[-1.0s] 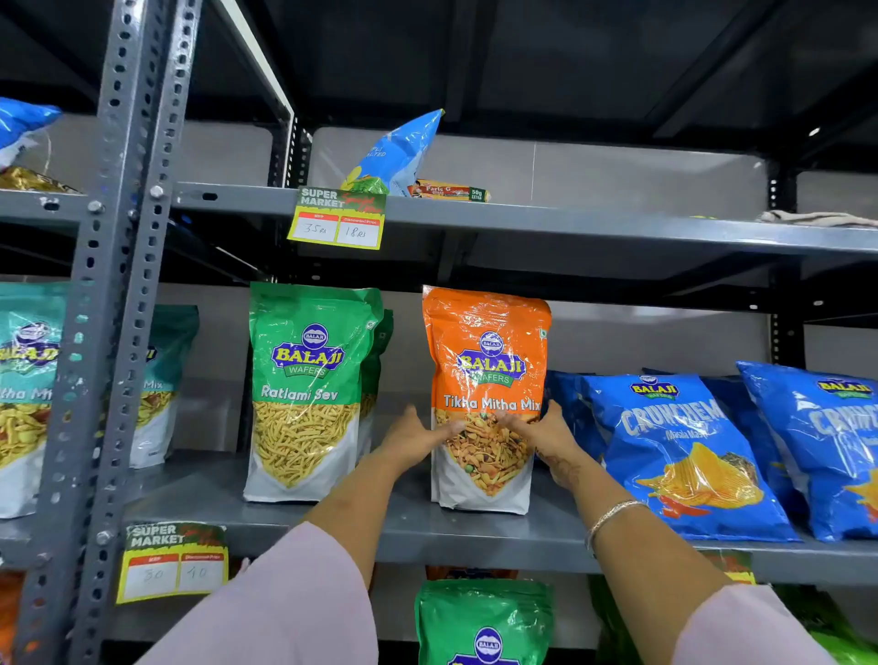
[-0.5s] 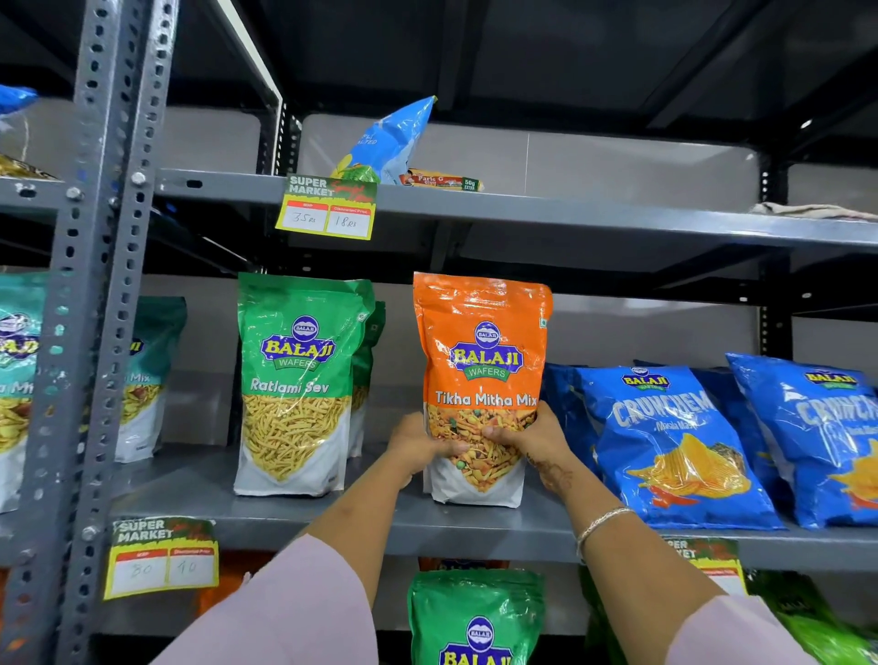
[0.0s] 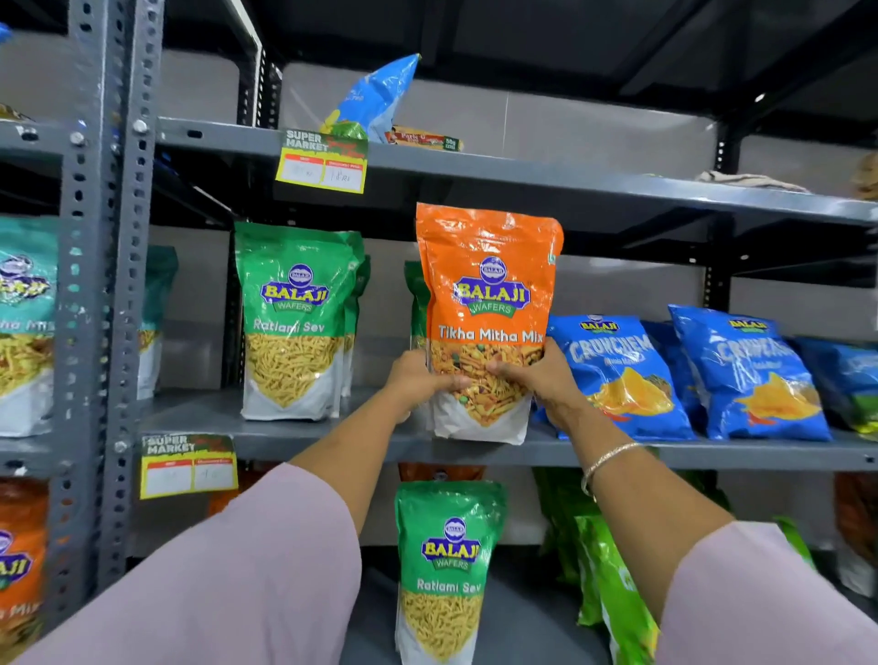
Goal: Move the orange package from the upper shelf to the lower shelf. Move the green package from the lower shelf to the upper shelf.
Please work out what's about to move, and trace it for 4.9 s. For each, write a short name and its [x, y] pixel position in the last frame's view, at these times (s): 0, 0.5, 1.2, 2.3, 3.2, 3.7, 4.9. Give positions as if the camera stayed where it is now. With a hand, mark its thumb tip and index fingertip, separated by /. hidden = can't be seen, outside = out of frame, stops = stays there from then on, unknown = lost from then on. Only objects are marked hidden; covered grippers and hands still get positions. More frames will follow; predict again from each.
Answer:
orange Tikha Mitha Mix package: [486, 321] [527, 411] [525, 584] [550, 566] stops
green Ratlami Sev package: [446, 576] [446, 576] [446, 576] [446, 576] [421, 587] [410, 532] [449, 325]
left hand: [472, 384]/[456, 364] [523, 500]/[483, 472] outside/[497, 644] [477, 657]/outside [407, 653]/[380, 630] [394, 612]/[362, 615] [443, 358]/[418, 357]
right hand: [483, 368]/[511, 342] [543, 481]/[545, 444] [546, 657]/[551, 611] [505, 648]/[525, 646] [420, 664]/[444, 615] [417, 627]/[418, 586] [454, 367]/[460, 358]

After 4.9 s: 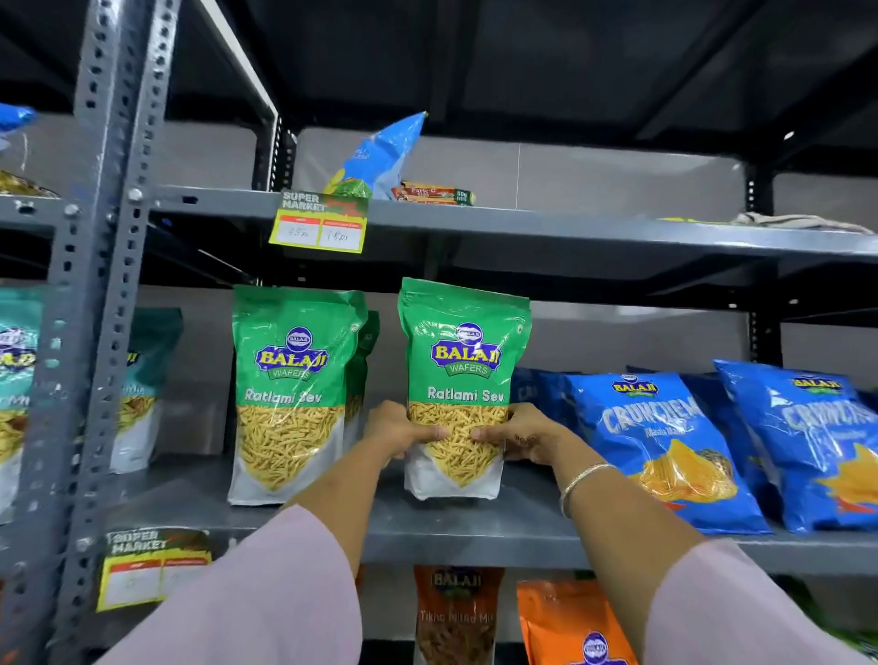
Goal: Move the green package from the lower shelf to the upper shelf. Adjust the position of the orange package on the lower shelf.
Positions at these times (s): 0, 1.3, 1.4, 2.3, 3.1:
orange Tikha Mitha Mix package: [590, 664] [590, 664] [590, 664] outside outside
left hand: [453, 430]/[425, 429] outside/[482, 610] outside/[492, 644] outside outside
right hand: [467, 441]/[474, 427] outside outside outside outside

